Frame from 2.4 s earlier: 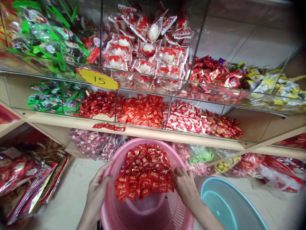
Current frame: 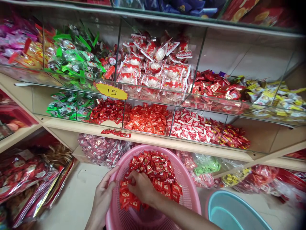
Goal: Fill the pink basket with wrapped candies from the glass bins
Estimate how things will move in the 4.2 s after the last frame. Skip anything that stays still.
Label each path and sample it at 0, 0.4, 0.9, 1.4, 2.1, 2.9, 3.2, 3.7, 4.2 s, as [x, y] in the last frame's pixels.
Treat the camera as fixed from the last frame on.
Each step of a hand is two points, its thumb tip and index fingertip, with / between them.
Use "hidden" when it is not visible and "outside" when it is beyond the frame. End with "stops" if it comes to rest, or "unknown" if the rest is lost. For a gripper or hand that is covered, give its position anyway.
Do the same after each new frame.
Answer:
red wrapped candy: hidden hidden [144, 123] [157, 129] [152, 163] [145, 184] [142, 184] hidden hidden
right hand: [130, 186]/[128, 182] [138, 142]/[136, 144] [141, 126]/[144, 123] [154, 131]/[154, 125] [151, 169]/[147, 157] [145, 190]/[139, 174] [142, 191]/[138, 175] [151, 146]/[148, 137] [142, 124]/[144, 126]

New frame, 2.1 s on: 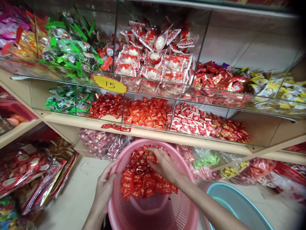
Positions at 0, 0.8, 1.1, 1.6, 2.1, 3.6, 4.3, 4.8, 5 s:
red wrapped candy: [152, 157] [145, 176] [142, 176] hidden hidden hidden hidden hidden hidden
red wrapped candy: hidden hidden hidden hidden [143, 120] [142, 174] [149, 178] hidden hidden
right hand: [151, 161]/[147, 150] [145, 181]/[140, 167] [142, 183]/[139, 168] [151, 140]/[148, 131] [142, 118]/[144, 120] [147, 173]/[147, 173] [146, 178]/[143, 179] [145, 190]/[143, 193] [139, 189]/[137, 190]

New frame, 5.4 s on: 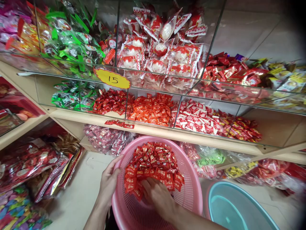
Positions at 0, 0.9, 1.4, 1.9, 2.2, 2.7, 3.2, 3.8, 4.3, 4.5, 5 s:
red wrapped candy: hidden hidden hidden hidden hidden hidden hidden [158, 138] [141, 174] [140, 175] hidden
right hand: [145, 189]/[142, 187] [140, 187]/[138, 186] [148, 212]/[142, 211] [147, 213]/[136, 196] [148, 192]/[147, 192] unknown

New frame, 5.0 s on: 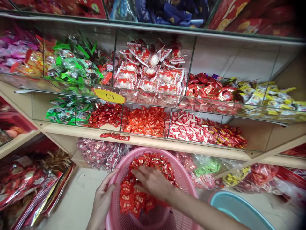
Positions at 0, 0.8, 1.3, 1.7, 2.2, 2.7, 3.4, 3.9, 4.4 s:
red wrapped candy: hidden [153, 130] [151, 135] [155, 149] [148, 173] [132, 189] hidden hidden hidden
right hand: [135, 185]/[133, 171] [158, 135]/[154, 134] [152, 138]/[150, 133] [159, 153]/[153, 147] [149, 177]/[148, 172] [131, 194]/[128, 186] [119, 201]/[120, 191] [131, 142]/[128, 139] [131, 129]/[127, 127]

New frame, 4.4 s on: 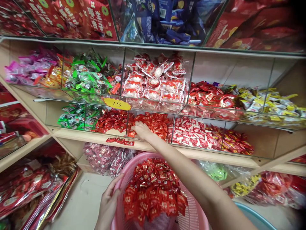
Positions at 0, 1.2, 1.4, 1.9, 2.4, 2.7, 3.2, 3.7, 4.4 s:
red wrapped candy: hidden [169, 190] [158, 187] [146, 195] [141, 197] [140, 196] hidden hidden hidden
red wrapped candy: hidden hidden hidden hidden hidden hidden hidden [138, 126] [173, 190]
right hand: [136, 135]/[132, 132] [169, 188]/[169, 189] [156, 186]/[157, 186] [143, 197]/[142, 194] [137, 197]/[141, 194] [138, 196]/[139, 193] [151, 143]/[148, 142] [141, 132]/[138, 133] [171, 194]/[170, 189]

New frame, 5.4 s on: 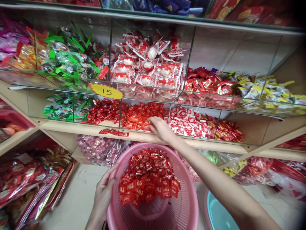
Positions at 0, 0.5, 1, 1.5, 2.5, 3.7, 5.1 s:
pink plastic basket: [153, 194] [152, 194] [153, 194] [153, 195] [153, 196] [153, 196] [153, 187]
red wrapped candy: hidden hidden [147, 126] [141, 164] [141, 175] hidden hidden
right hand: [150, 127]/[147, 125] [142, 130]/[147, 131] [142, 124]/[146, 128] [142, 168]/[139, 160] [140, 180]/[137, 175] [122, 193]/[123, 187] [130, 129]/[136, 126]

